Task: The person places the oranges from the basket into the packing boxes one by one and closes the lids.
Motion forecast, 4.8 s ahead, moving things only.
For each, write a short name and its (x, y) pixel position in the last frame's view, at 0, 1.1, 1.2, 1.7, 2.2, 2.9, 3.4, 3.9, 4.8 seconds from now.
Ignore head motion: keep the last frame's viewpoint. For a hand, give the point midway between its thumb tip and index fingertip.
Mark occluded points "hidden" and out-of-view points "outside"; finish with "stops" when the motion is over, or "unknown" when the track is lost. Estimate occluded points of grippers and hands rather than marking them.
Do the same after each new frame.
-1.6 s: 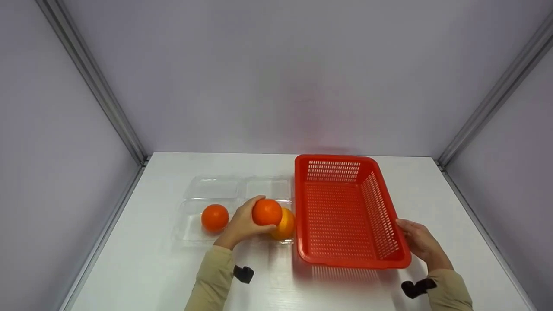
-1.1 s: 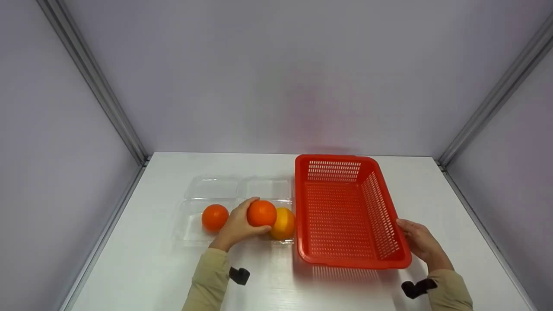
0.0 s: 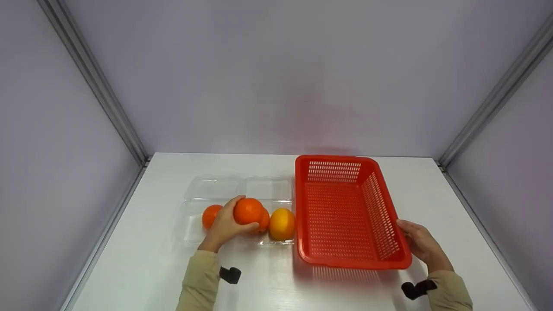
orange: (248, 212) (233, 213) (232, 213) (225, 212) (219, 210) (206, 209) (201, 210) (197, 212) (191, 216)
left hand: (253, 207) (238, 209) (237, 209) (230, 208) (223, 206) (210, 204) (205, 205) (202, 207) (196, 211)

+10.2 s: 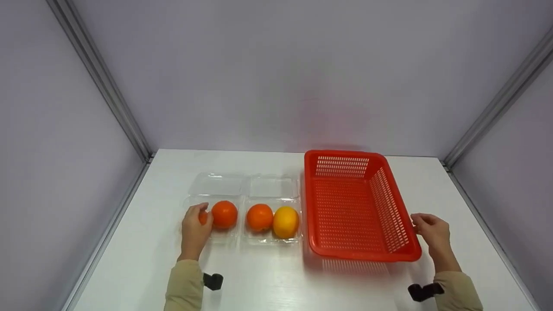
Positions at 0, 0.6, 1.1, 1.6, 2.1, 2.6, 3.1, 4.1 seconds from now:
left hand: (212, 207) (215, 207) (216, 210) (225, 213) (232, 215) (237, 215) (239, 215) (243, 210)
right hand: (411, 213) (409, 217) (405, 222) (405, 222) (410, 216) (380, 210) (353, 211) (315, 209)

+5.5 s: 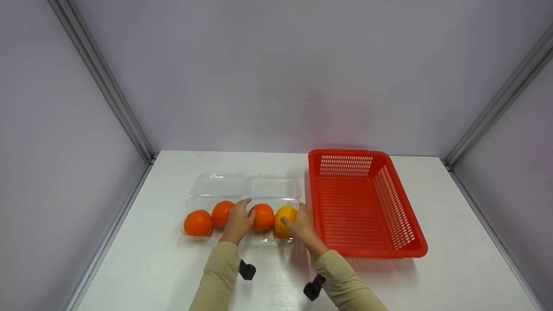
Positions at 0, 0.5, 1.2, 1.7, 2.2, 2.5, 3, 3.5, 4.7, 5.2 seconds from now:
left hand: (255, 203) (257, 201) (258, 197) (253, 195) (250, 191) (249, 190) (248, 189) (245, 187) (246, 184) (244, 181)
right hand: (293, 208) (299, 209) (300, 214) stops

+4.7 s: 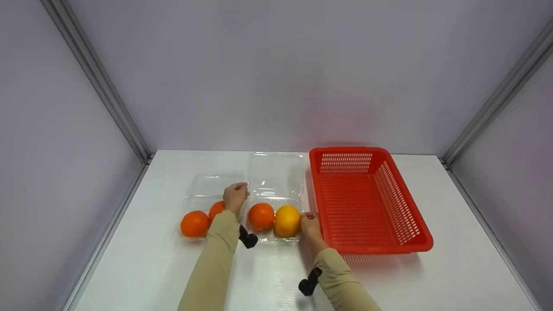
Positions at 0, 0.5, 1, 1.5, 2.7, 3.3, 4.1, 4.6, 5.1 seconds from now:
left hand: (248, 184) (247, 182) (246, 178) (246, 180) (244, 190) (244, 192) (243, 195) (245, 197) (245, 203)

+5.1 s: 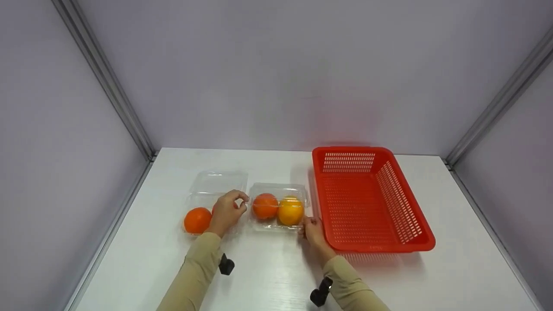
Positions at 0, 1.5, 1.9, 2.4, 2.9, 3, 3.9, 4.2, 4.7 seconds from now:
left hand: (248, 201) (252, 211) (252, 212) (252, 213) (251, 212) (251, 212) (256, 214) stops

